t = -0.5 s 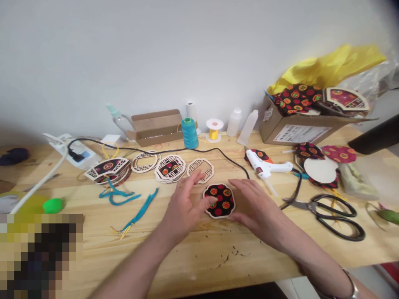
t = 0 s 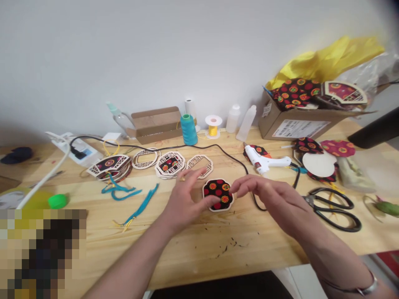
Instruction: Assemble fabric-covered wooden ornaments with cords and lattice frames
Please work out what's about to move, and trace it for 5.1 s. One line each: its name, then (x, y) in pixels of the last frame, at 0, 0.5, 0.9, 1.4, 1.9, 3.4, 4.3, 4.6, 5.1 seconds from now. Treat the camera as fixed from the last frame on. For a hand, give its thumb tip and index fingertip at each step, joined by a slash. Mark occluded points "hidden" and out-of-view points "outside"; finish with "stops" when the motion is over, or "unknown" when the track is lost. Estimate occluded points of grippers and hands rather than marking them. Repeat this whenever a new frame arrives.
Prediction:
wooden ornament base with fabric on one side: (218, 195) (219, 195) (218, 196) (219, 189) (224, 184) (221, 206) (220, 201) (220, 202) (219, 203)
left hand: (218, 196)/(207, 171) (219, 211)/(212, 170) (219, 211)/(212, 171) (219, 205)/(209, 166) (218, 200)/(198, 163) (213, 198)/(209, 177) (205, 194)/(212, 186) (203, 195)/(211, 187) (206, 194)/(211, 183)
right hand: (255, 187)/(236, 199) (236, 199)/(229, 183) (239, 191)/(233, 183) (233, 192)/(226, 192) (239, 189)/(234, 191) (226, 227)/(222, 185) (221, 219)/(218, 186) (218, 225)/(218, 188) (270, 145)/(268, 147)

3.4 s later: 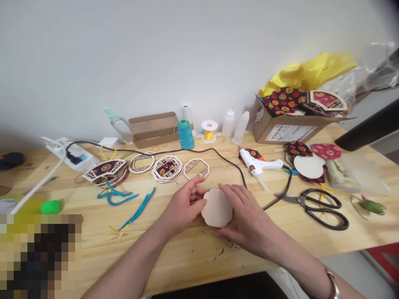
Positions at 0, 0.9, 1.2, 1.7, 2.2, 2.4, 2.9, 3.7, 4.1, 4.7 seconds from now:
black patterned fabric piece: (253, 155) (253, 155) (253, 155) (253, 155) (252, 153) (262, 148) (266, 123) (202, 196) (209, 201) (204, 197)
left hand: (209, 201)/(206, 180) (202, 197)/(209, 188) (200, 198)/(208, 190) (202, 196)/(208, 186) (201, 196)/(208, 187) (201, 197)/(208, 187) (199, 189)/(201, 178) (202, 186)/(209, 182) (210, 195)/(211, 185) (211, 195)/(213, 187)
right hand: (222, 229)/(218, 188) (217, 221)/(214, 189) (215, 228)/(214, 191) (263, 148)/(261, 150) (260, 148)/(259, 152) (266, 141)/(265, 146) (277, 126)/(276, 130) (216, 181)/(212, 180) (216, 186)/(213, 191) (217, 184)/(215, 190)

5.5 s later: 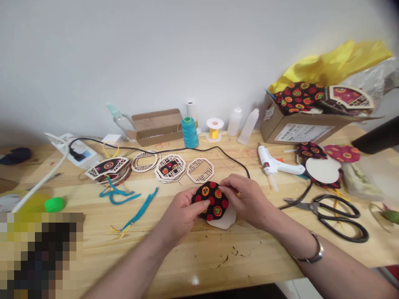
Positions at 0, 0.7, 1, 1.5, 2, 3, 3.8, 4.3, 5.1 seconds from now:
black patterned fabric piece: (211, 201) (212, 201) (204, 193) (205, 191) (219, 207) (220, 201) (219, 202) (219, 206) (220, 208)
left hand: (216, 201)/(219, 190) (217, 202)/(221, 193) (209, 196)/(210, 182) (202, 201)/(208, 179) (217, 207)/(224, 199) (211, 195)/(216, 192) (212, 196)/(219, 191) (213, 200)/(223, 197) (215, 203)/(225, 207)
right hand: (222, 187)/(220, 192) (238, 169)/(234, 176) (219, 230)/(224, 242) (214, 274)/(205, 286) (219, 189)/(221, 195) (222, 182)/(223, 189) (221, 194)/(215, 193) (219, 195)/(215, 195) (223, 192)/(218, 200)

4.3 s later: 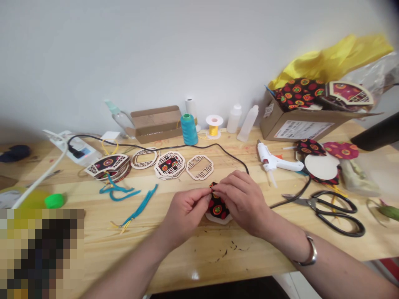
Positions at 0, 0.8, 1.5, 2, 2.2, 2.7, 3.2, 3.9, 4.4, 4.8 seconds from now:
black patterned fabric piece: (218, 202) (219, 204) (217, 192) (217, 196) (216, 194) (213, 187) (213, 179) (212, 183) (211, 177) (205, 171)
left hand: (212, 195)/(222, 193) (214, 199)/(224, 203) (211, 188)/(216, 190) (212, 190)/(215, 194) (212, 191)/(216, 194) (213, 193)/(217, 194) (211, 189)/(215, 190) (211, 194)/(219, 197) (207, 186)/(209, 184) (199, 177)/(197, 175)
right hand: (218, 191)/(214, 191) (222, 188)/(217, 196) (221, 186)/(215, 190) (218, 189)/(213, 192) (219, 190)/(212, 191) (220, 188)/(216, 191) (221, 186)/(216, 187) (220, 190)/(216, 191) (229, 178)/(227, 180) outside

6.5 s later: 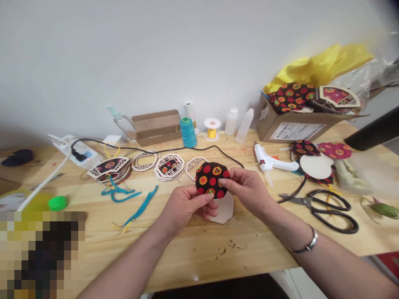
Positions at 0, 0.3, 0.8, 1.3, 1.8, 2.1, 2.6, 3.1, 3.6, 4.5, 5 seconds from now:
black patterned fabric piece: (212, 180) (212, 182) (211, 185) (207, 191) (214, 177) (218, 178) (219, 171) (212, 180) (214, 183) (218, 194) (219, 197)
left hand: (214, 195)/(214, 197) (213, 194)/(215, 198) (211, 202)/(214, 206) (204, 207)/(215, 207) (211, 190)/(216, 192) (211, 194)/(214, 198) (182, 173)/(180, 169) (199, 182)/(200, 178) (203, 184)/(204, 184) (209, 193)/(209, 197) (208, 198)/(206, 204)
right hand: (218, 180)/(222, 185) (219, 179)/(224, 185) (218, 183)/(225, 189) (216, 190)/(222, 198) (221, 178)/(227, 185) (223, 175)/(228, 180) (226, 170)/(229, 175) (218, 177)/(225, 185) (221, 173)/(225, 183) (228, 184)/(233, 193) (228, 188)/(238, 196)

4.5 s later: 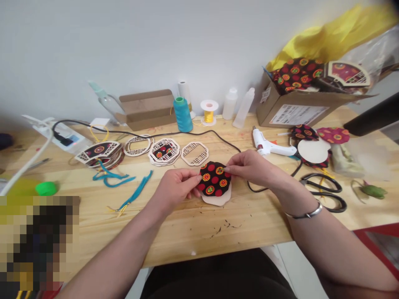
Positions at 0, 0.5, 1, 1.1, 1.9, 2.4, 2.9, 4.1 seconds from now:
black patterned fabric piece: (214, 179) (215, 181) (203, 177) (203, 182) (203, 201) (192, 190) (192, 182) (183, 163)
left hand: (204, 177)/(205, 181) (204, 182)/(201, 188) (197, 177)/(195, 179) (197, 181)/(196, 183) (195, 203)/(193, 203) (184, 178)/(183, 180) (186, 172)/(185, 174) (169, 160)/(168, 153)
right hand: (224, 168)/(228, 177) (224, 172)/(234, 180) (243, 176)/(236, 167) (249, 188)/(244, 173) (243, 193)/(241, 175) (246, 163)/(242, 155) unknown

